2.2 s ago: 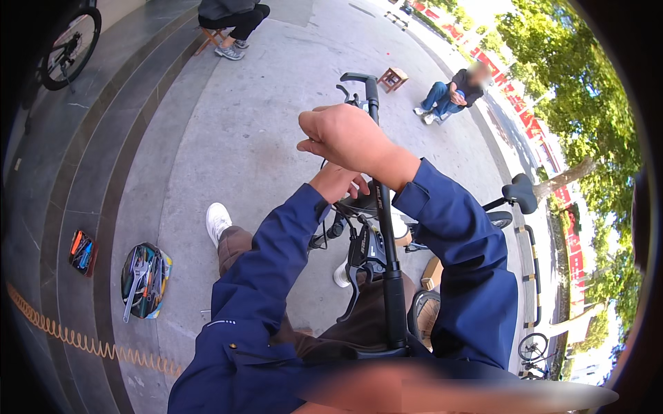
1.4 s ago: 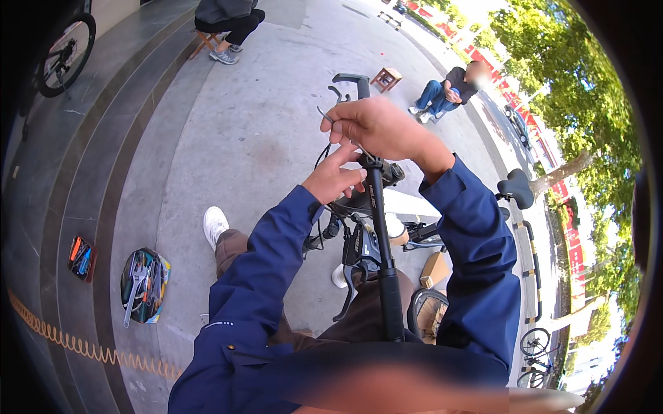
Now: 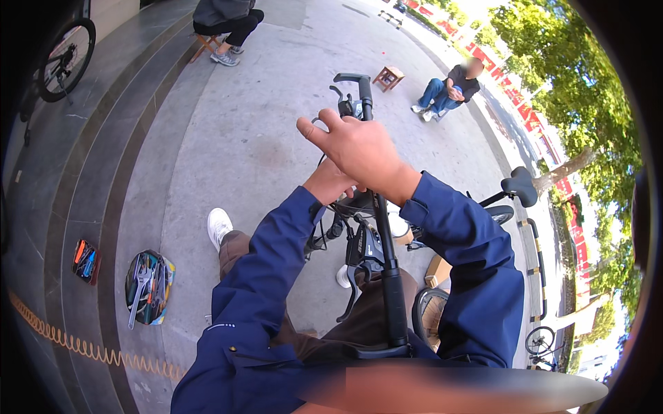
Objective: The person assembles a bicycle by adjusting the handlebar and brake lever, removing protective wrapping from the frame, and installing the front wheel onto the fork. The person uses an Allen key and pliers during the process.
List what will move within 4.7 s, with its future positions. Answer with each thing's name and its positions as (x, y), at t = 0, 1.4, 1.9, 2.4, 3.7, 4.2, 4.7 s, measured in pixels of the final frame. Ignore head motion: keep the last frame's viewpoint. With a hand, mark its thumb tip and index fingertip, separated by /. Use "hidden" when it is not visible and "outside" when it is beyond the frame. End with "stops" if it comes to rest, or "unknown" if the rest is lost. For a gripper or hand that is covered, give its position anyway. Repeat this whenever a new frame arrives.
silver Allen key: hidden (348, 152) (321, 142) (328, 112) (353, 128) (386, 302) hidden
black bicycle handlebar: (373, 166) (373, 161) (375, 164) (372, 161) (370, 162) (368, 168) (358, 186)
left hand: (369, 170)/(371, 166) (364, 175)/(363, 148) (365, 175)/(367, 157) (363, 174)/(365, 147) (361, 171)/(363, 150) (353, 179)/(360, 168) (364, 205)/(350, 186)
right hand: (330, 144)/(306, 124) (320, 140)/(315, 133) (329, 144)/(323, 136) (339, 119)/(332, 119) (365, 147)/(350, 142) (390, 313)/(400, 299) (433, 265)/(447, 253)

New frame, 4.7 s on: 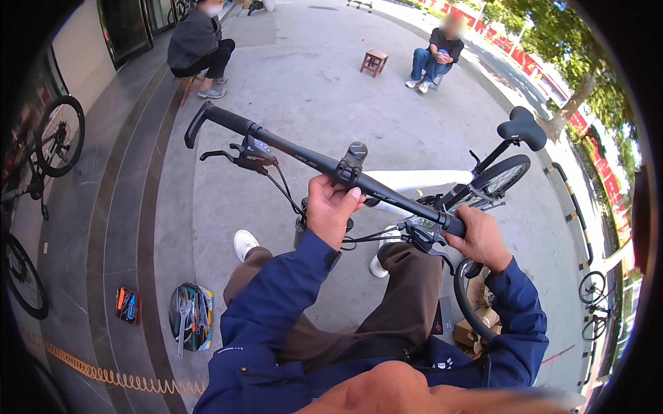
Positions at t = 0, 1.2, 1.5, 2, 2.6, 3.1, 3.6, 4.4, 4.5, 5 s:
silver Allen key: hidden hidden hidden hidden hidden hidden hidden (427, 251) (430, 230) (311, 103)
black bicycle handlebar: (347, 174) (348, 175) (349, 176) (349, 176) (349, 177) (351, 174) (350, 174) (343, 154) stops
left hand: (355, 191)/(338, 176) (357, 192)/(343, 179) (358, 192)/(344, 179) (358, 192)/(344, 180) (358, 193)/(343, 178) (359, 191)/(344, 175) (357, 191)/(344, 177) (337, 164)/(343, 157) stops
right hand: (447, 234)/(459, 218) (451, 243)/(454, 234) (452, 242)/(456, 231) (451, 243)/(455, 233) (452, 244)/(455, 232) (453, 245)/(455, 234) (444, 255)/(453, 244) (417, 245)/(410, 243) (422, 225)/(410, 218) (330, 114)/(315, 103)

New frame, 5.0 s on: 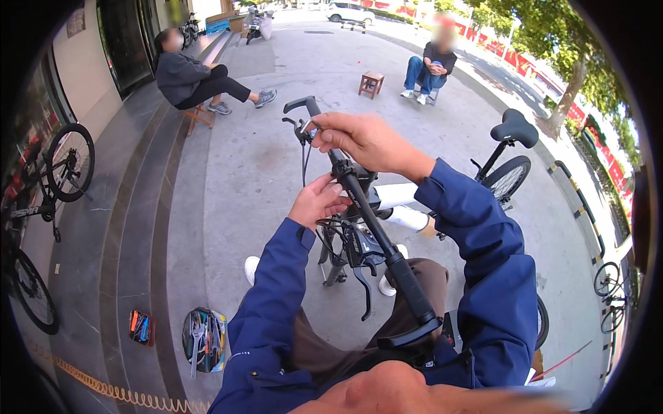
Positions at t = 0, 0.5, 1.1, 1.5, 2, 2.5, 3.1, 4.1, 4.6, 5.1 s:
silver Allen key: (309, 125) (287, 137) (294, 164) (296, 159) (298, 161) (297, 163) (296, 161) (299, 159) (300, 162) (301, 173)
left hand: (338, 185)/(341, 176) (318, 184)/(323, 176) (266, 167)/(272, 158) (249, 165)/(267, 153) (259, 150)/(273, 151) (268, 163)/(270, 153) (252, 169)/(263, 155) (262, 149)/(278, 153) (275, 157)/(280, 153) (263, 166)/(269, 161)
right hand: (327, 134)/(312, 125) (309, 143)/(289, 141) (308, 167)/(306, 164) (314, 164)/(312, 162) (313, 166)/(309, 163) (314, 167)/(310, 164) (314, 168)/(312, 163) (314, 165)/(314, 164) (315, 168)/(315, 163) (330, 129)/(315, 149)

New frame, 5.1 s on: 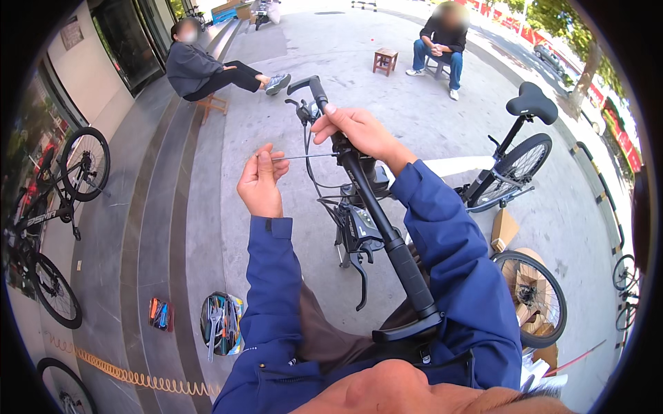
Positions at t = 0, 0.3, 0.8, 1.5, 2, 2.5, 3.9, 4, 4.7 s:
left hand: (262, 152)/(270, 146) (267, 151)/(274, 146) (269, 153)/(277, 148) (255, 164)/(271, 145) (259, 154)/(277, 141) (271, 154)/(277, 141) (262, 158)/(271, 149) (262, 158)/(271, 149) (268, 157)/(271, 143)
right hand: (327, 109)/(315, 131) (329, 108)/(316, 131) (321, 122)/(316, 134) (315, 160)/(317, 156) (315, 162)/(321, 156) (314, 163)/(320, 156) (315, 138)/(313, 145) (315, 140)/(314, 146) (317, 158)/(313, 150)

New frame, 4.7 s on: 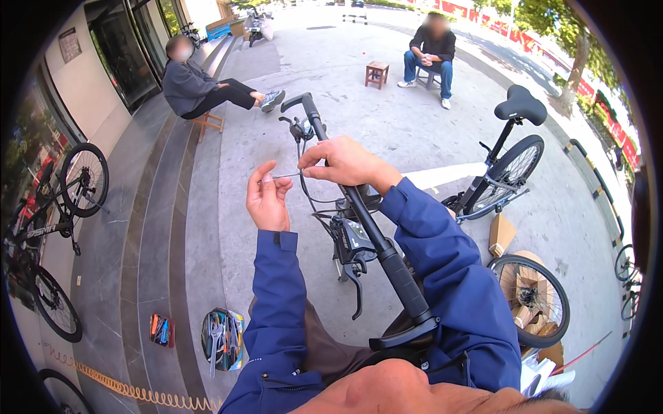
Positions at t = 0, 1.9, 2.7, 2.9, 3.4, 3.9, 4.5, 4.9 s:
left hand: (263, 174)/(265, 161) (266, 174)/(269, 161) (251, 174)/(266, 166) (262, 172)/(270, 163) (268, 172)/(268, 163) (260, 183)/(264, 167) (253, 183)/(264, 169) (254, 171)/(263, 179)

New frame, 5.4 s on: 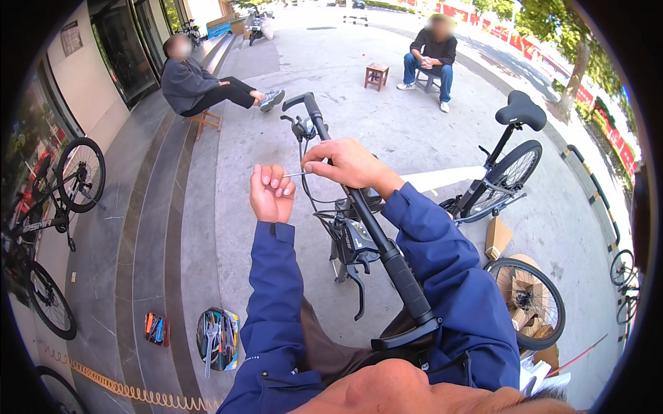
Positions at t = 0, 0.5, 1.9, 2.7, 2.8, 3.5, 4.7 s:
silver Allen key: (292, 175) (292, 179) (301, 181) (288, 257) (299, 269) hidden hidden
left hand: (256, 165)/(266, 181) (246, 175)/(260, 186) (250, 174)/(266, 183) (262, 229)/(269, 251) (282, 250)/(287, 270) (340, 276)/(345, 274) (346, 283)/(346, 277)
right hand: (311, 168)/(309, 163) (316, 139)/(310, 150) (363, 106)/(338, 117) (381, 219)/(379, 219) (373, 237)/(374, 232) (359, 285)/(358, 281) (365, 284)/(361, 278)

